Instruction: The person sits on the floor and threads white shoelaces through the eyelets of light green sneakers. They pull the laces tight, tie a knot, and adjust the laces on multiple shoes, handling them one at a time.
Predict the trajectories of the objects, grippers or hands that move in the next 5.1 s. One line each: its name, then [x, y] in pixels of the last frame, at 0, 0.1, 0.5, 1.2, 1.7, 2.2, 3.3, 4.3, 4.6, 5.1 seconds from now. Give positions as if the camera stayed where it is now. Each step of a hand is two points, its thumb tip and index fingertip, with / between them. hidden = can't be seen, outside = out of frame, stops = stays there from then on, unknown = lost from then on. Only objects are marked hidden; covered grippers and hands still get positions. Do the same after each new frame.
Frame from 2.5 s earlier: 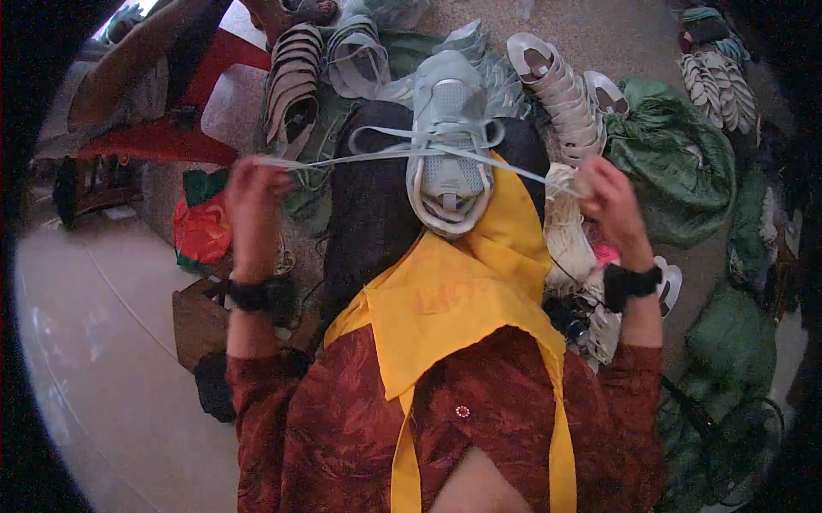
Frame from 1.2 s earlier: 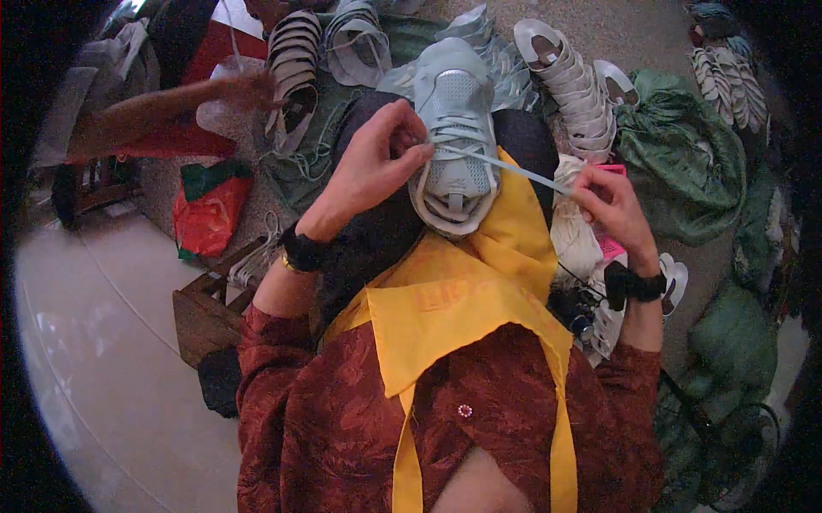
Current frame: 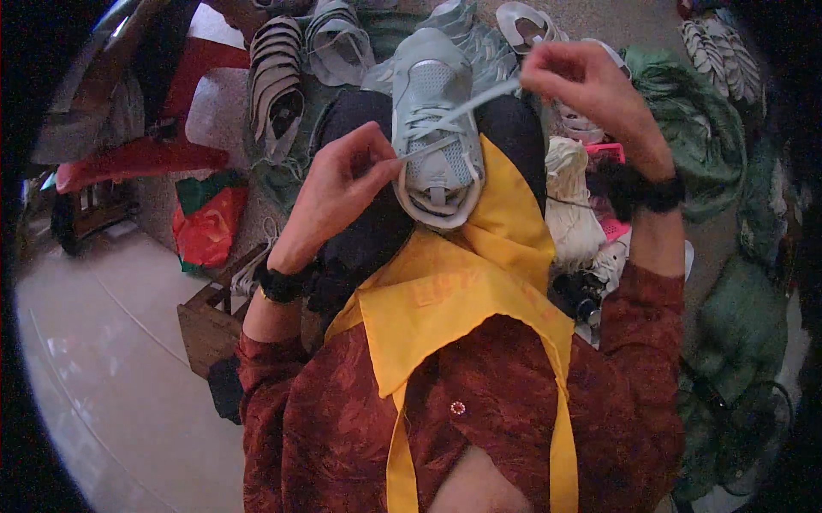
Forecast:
pale shoelace: [434, 128] [434, 127] [437, 128] [448, 140] [432, 114] [432, 123] [434, 122] [432, 129] [430, 138] [418, 137]
left hand: [396, 165]/[386, 164] [392, 164]/[383, 165] [378, 167]/[373, 168] [396, 164]/[390, 167] [423, 169]/[412, 164] [419, 156]/[413, 146] [419, 149]/[415, 139] [395, 143]/[383, 142] [244, 186]/[238, 193] [217, 246]/[214, 246]
right hand: [524, 82]/[528, 87] [508, 62]/[512, 67] [437, 79]/[435, 82] [588, 134]/[595, 165] [449, 164]/[441, 146] [464, 150]/[474, 146] [454, 137]/[459, 136] [457, 137]/[460, 132] [495, 134]/[494, 130] [443, 108]/[438, 100]

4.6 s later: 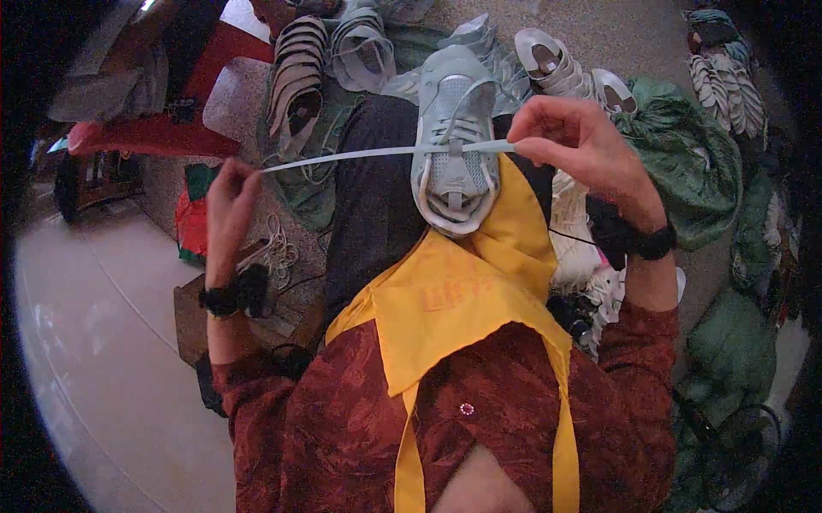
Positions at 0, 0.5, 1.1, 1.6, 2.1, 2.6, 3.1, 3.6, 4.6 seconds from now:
pale shoelace: [453, 146] [436, 147] [490, 148] [455, 138] [456, 141] [434, 146] [451, 136] stops
left hand: [263, 172]/[254, 179] [221, 233]/[217, 232] [473, 153]/[476, 136] [408, 124]/[397, 124] [389, 110]/[377, 115] [348, 119]/[340, 111] [434, 159]/[431, 152] [434, 155]/[426, 151] [441, 149]/[432, 146]
right hand: [516, 147]/[514, 144] [468, 120]/[464, 112] [542, 169]/[532, 156] [610, 196]/[605, 185] [623, 202]/[625, 192] [476, 174]/[480, 163] [472, 178]/[471, 160] [469, 207]/[467, 196] [479, 191]/[480, 182]

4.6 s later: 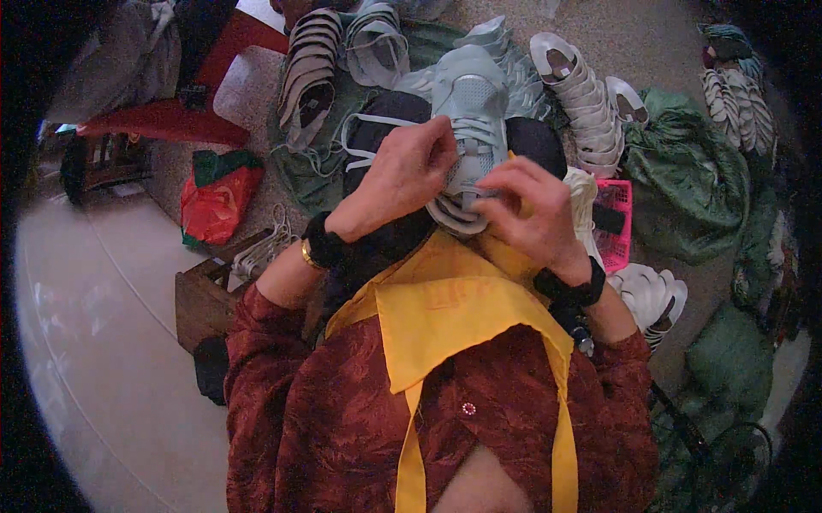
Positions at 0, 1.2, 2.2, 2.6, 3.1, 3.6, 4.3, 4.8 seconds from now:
left hand: [453, 149]/[444, 145] [430, 139]/[421, 138] [414, 155]/[412, 149] [386, 153]/[380, 148] [281, 171]/[275, 166] [213, 176]/[208, 174] [198, 185]/[193, 172] [202, 157]/[200, 150]
right hand: [488, 193]/[490, 184] [598, 160]/[597, 155] [546, 168]/[545, 149] [553, 179]/[553, 171] [638, 223]/[636, 215] [661, 226]/[660, 219] [653, 215]/[651, 210] [631, 193]/[631, 194]

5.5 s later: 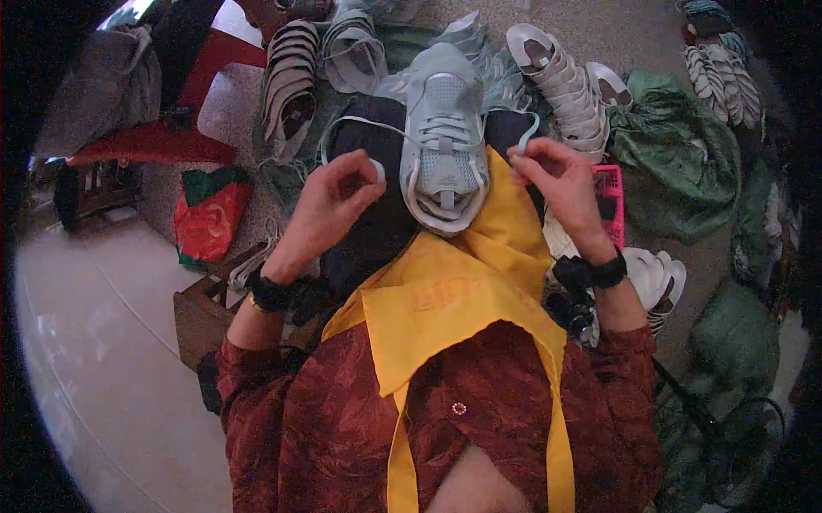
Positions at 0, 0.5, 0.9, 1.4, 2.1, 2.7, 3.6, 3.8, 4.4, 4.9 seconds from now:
light green sneaker: [444, 139] [444, 139] [445, 138] [448, 138] [446, 139] [450, 138] [446, 120] [444, 118] [449, 132] [445, 138]
pale shoelace: [444, 135] [445, 134] [445, 135] [446, 136] [445, 136] [446, 133] [429, 129] [424, 131] [457, 149] [449, 151]
left hand: [378, 189]/[371, 188] [396, 163]/[386, 165] [393, 163]/[384, 163] [401, 149]/[393, 151] [408, 152]/[397, 151] [412, 148]/[403, 145] [413, 167]/[410, 149] [411, 162]/[407, 148] [455, 188]/[449, 172] [374, 182]/[364, 187]
right hand: [517, 161]/[514, 158] [493, 149]/[496, 143] [489, 151]/[493, 147] [493, 157]/[497, 149] [481, 175]/[491, 154] [491, 172]/[487, 154] [429, 160]/[430, 150] [427, 157]/[429, 150] [524, 185]/[524, 188] [588, 168]/[583, 172]

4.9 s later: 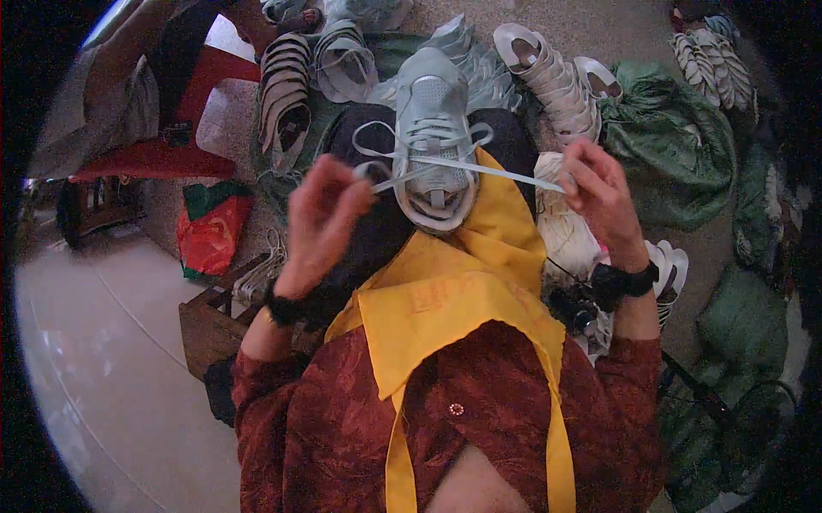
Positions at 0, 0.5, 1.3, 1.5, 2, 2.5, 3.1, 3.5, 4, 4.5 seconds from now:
left hand: [366, 186]/[357, 190] [355, 164]/[345, 144] [389, 148]/[384, 143] [396, 159]/[388, 155] [383, 165]/[371, 158] [390, 156]/[386, 149] [386, 155]/[381, 148] [379, 154]/[373, 141] [384, 164]/[365, 152] [354, 177]/[347, 175]
right hand: [575, 157]/[571, 162] [515, 172]/[526, 158] [478, 145]/[475, 134] [469, 142]/[462, 136] [489, 176]/[493, 177] [531, 196]/[534, 198] [475, 147]/[478, 143] [482, 166]/[491, 153] [502, 173]/[503, 161] [568, 184]/[561, 171]

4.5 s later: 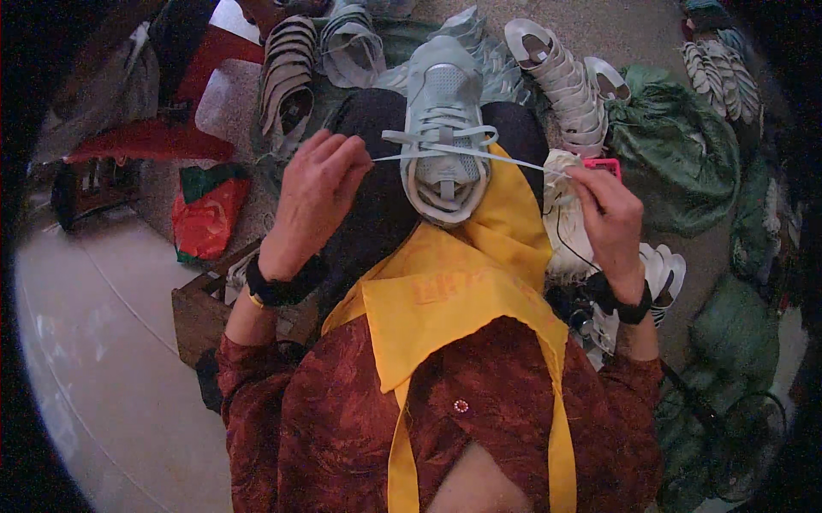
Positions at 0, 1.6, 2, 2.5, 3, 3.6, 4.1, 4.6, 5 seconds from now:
pale shoelace: [444, 142] [449, 143] [446, 126] [444, 127] [441, 128] [441, 125] stops
left hand: [361, 164]/[355, 161] [276, 108]/[273, 113] [389, 165]/[382, 167] [397, 177]/[389, 173] [392, 165]/[384, 165] [395, 157]/[389, 151] [403, 156]/[395, 151] [404, 153]/[396, 147] [418, 163]/[409, 142]
right hand: [580, 183]/[574, 171] [580, 125]/[576, 136] [526, 157]/[518, 148] [493, 157]/[494, 149] [486, 157]/[491, 149] [508, 169]/[512, 163] [494, 168]/[499, 155] [499, 168]/[502, 152] [503, 171]/[488, 155]

